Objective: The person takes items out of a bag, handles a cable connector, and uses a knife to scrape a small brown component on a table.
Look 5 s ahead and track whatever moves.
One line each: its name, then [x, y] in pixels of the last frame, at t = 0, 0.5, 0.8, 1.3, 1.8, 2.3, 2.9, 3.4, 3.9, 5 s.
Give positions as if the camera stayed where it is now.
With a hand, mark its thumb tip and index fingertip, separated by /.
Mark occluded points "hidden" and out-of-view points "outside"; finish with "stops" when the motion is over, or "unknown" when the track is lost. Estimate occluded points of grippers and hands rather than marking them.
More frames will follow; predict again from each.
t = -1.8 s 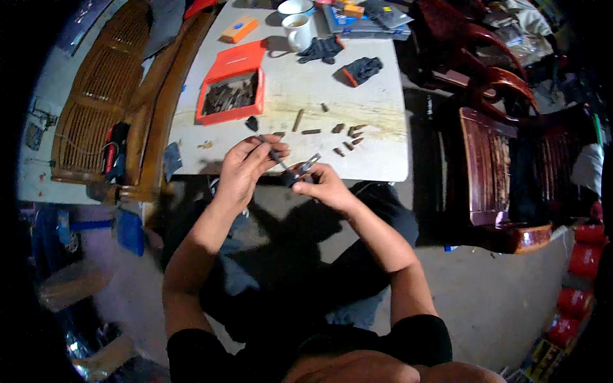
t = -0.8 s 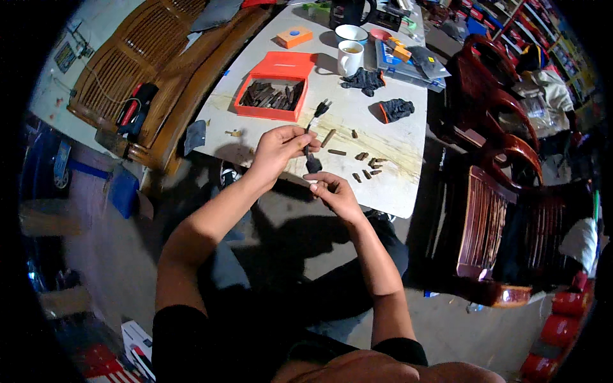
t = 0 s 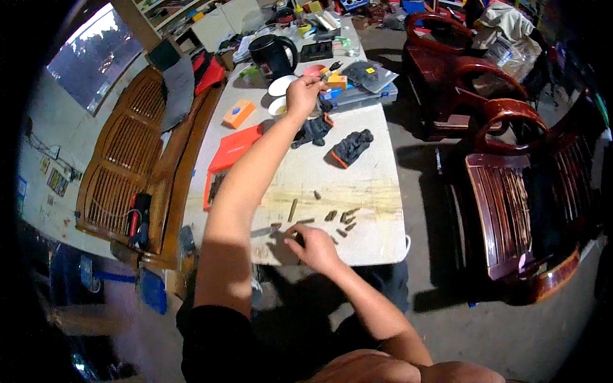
black cable with connector and LED bulb: [321, 79] [344, 81] [342, 86] [342, 86] [342, 86] hidden hidden hidden hidden hidden
small dark sandpaper piece: [299, 239] [303, 234] [306, 231] [300, 234] [348, 208] [383, 201] [403, 201] [393, 213] [385, 219] [379, 226]
black glove with orange cuff: [351, 147] [351, 147] [351, 147] [351, 147] [351, 147] [321, 129] [338, 122] [328, 134] stops
left hand: [320, 83]/[322, 84] [350, 87]/[344, 75] [341, 99]/[340, 83] [289, 250]/[291, 244] [331, 183]/[336, 175] [312, 116]/[309, 107] [353, 128]/[349, 115] [257, 248]/[256, 234] [265, 241]/[263, 228] [299, 214]/[292, 213]
right hand: [289, 241]/[293, 233] [302, 233]/[306, 230] [299, 230]/[302, 225] [293, 229]/[297, 220] [339, 201]/[340, 198] [373, 191]/[371, 191] [413, 183]/[402, 181] [389, 213]/[391, 200] [385, 222]/[387, 204] [322, 255]/[319, 249]

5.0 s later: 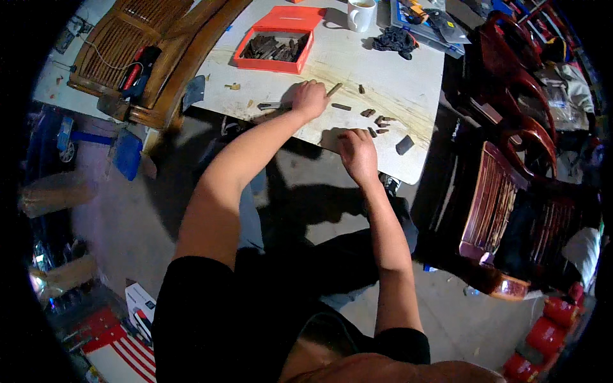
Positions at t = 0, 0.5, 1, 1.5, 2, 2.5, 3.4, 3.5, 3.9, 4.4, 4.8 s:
long brown wood stick: [333, 90] [359, 128] [345, 130] [327, 141] [326, 152] [320, 110] [340, 92] [342, 90] [350, 84] [353, 65] [353, 65]
medium brown wood stick: [341, 106] [341, 106] [341, 106] [341, 106] [341, 106] [341, 106] [357, 102] [357, 101] [355, 89] [353, 75] [353, 75]
small brown wood piece: [313, 100] [313, 100] [313, 100] [313, 100] [313, 100] [313, 100] [313, 100] [313, 100] [313, 100] [313, 100] [334, 100]
left hand: [327, 99]/[321, 96] [341, 132]/[337, 125] [329, 144]/[331, 130] [320, 153]/[325, 161] [322, 166]/[323, 181] [319, 120]/[314, 131] [344, 111]/[341, 98] [344, 110]/[341, 98] [342, 91]/[331, 88] [319, 76]/[314, 72] [321, 104]/[321, 98]
right hand: [343, 144]/[343, 138] [372, 131]/[367, 123] [356, 137]/[353, 130] [336, 146]/[336, 137] [367, 131]/[364, 129] [347, 148]/[351, 144] [337, 152]/[340, 152] [336, 152]/[340, 152] [338, 153]/[341, 152] [346, 149]/[348, 148] [341, 153]/[343, 151]

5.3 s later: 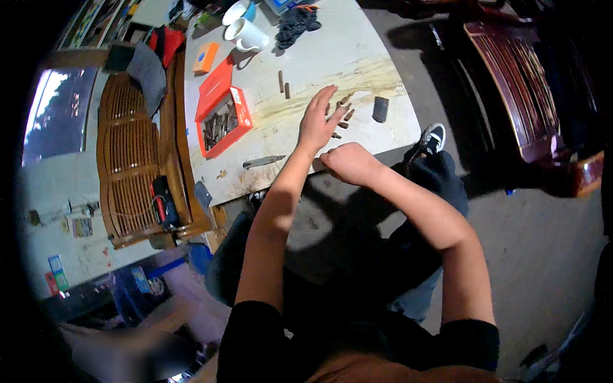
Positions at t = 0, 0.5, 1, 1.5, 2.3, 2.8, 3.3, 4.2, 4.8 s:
metal utility knife: [263, 161] [263, 161] [263, 161] [263, 161] [262, 160] [310, 153] [343, 213] [330, 154] [325, 151]
small brown wood piece: [294, 124] [304, 119] [317, 113] [269, 173] [252, 193] [241, 203] [277, 194] [286, 183] [291, 178]
bunch of small brown wood pieces: [343, 113] [333, 118] [323, 117] stops
left hand: [343, 109]/[335, 90] [342, 121]/[338, 110] [322, 111]/[319, 105] [262, 173]/[265, 165] [267, 196]/[269, 183] [273, 205]/[273, 191] [301, 196]/[304, 181] [321, 184]/[322, 181] [314, 173]/[310, 163]
right hand: [334, 166]/[333, 164] [331, 169]/[332, 168] [325, 171]/[325, 168] [313, 172]/[312, 168] [282, 160]/[282, 153] [320, 143]/[322, 136] [333, 164]/[325, 186] [332, 160]/[330, 163] [329, 159]/[330, 168]

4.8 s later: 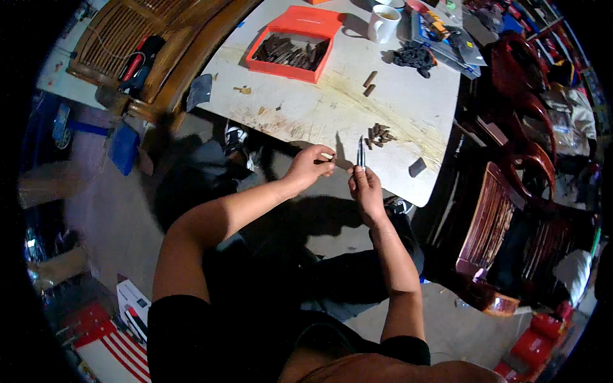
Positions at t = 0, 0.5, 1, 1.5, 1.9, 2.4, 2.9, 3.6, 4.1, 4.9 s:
black glove with orange cuff: [416, 56] [416, 56] [416, 56] [414, 61] [314, 76] [214, 105] [273, 87] [215, 81] [207, 83] [286, 131]
metal utility knife: [361, 159] [369, 158] [406, 151] [421, 150] [420, 156] [405, 144] [415, 149] [421, 154] [412, 145] [409, 149]
large dark grey sandpaper sheet: [199, 91] [199, 91] [199, 91] [199, 91] [199, 91] [197, 86] [277, 41] [381, 72] stops
left hand: [332, 165]/[333, 154] [333, 164]/[337, 152] [382, 114]/[387, 105] [411, 60]/[410, 54] [311, 57]/[310, 42] [204, 87]/[206, 88] [269, 57]/[273, 49] [219, 60]/[217, 55] [210, 73]/[211, 69] [293, 124]/[297, 117]
right hand: [357, 167]/[348, 172] [363, 167]/[353, 167] [385, 148]/[379, 154] [400, 148]/[393, 154] [404, 150]/[399, 156] [390, 142]/[386, 148] [396, 147]/[393, 152] [405, 151]/[401, 157] [398, 147]/[395, 154] [391, 149]/[388, 152]

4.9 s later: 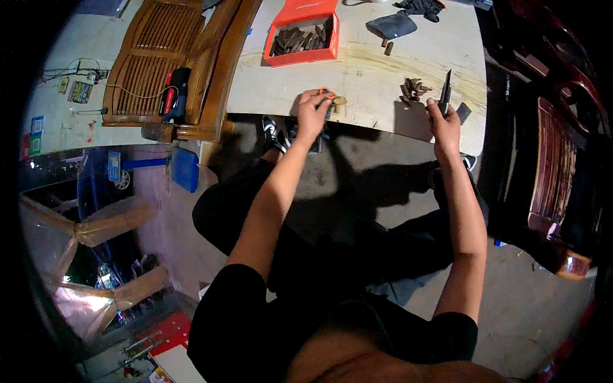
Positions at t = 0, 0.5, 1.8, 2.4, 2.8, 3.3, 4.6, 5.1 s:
black glove with orange cuff: [325, 110] [373, 147] [326, 94] [374, 127] [376, 139] [356, 70] [248, 104] [308, 101]
metal utility knife: [445, 96] [451, 97] [451, 94] [442, 93] [449, 94] [461, 94] stops
left hand: [329, 102]/[331, 94] [374, 144]/[377, 134] [324, 81]/[324, 73] [370, 118]/[382, 114] [370, 133]/[381, 128] [352, 54]/[356, 48] [243, 92]/[242, 86] [318, 106]/[316, 89]
right hand: [430, 101]/[429, 106] [435, 101]/[433, 107] [434, 98]/[433, 105] [425, 98]/[424, 105] [432, 97]/[429, 104] [445, 95]/[443, 102] stops

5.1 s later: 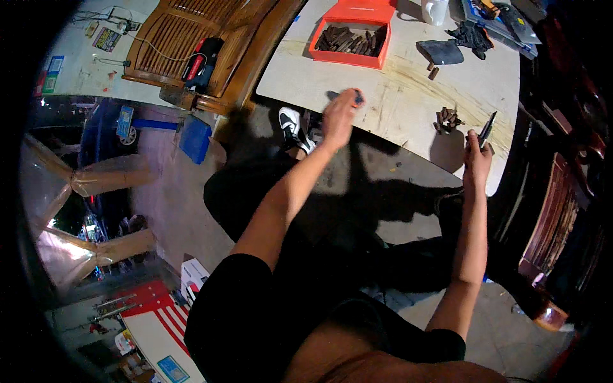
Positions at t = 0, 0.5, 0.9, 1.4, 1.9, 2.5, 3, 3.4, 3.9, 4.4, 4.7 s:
black glove with orange cuff: [345, 103] [300, 86] [383, 102] [404, 137] [402, 94] [417, 140] [430, 177] [321, 82] [314, 88] stops
metal utility knife: [486, 132] [492, 134] [494, 142] [492, 138] [513, 147] [534, 163] [519, 150] [498, 133] [451, 124] [438, 131] [437, 133]
left hand: [350, 110]/[352, 93] [301, 86]/[299, 73] [386, 108]/[392, 89] [413, 161]/[419, 127] [418, 96]/[407, 70] [420, 152]/[422, 126] [432, 174]/[444, 172] [323, 85]/[335, 73] [407, 144]/[412, 135] [413, 153]/[415, 154] [413, 149]/[415, 150]
right hand: [471, 130]/[468, 136] [476, 134]/[473, 140] [479, 141]/[476, 146] [477, 137]/[474, 143] [500, 141]/[495, 147] [521, 154]/[517, 159] [508, 142]/[505, 147] [484, 130]/[480, 136] [442, 134]/[433, 136] [436, 143]/[425, 138] [438, 147]/[427, 142]

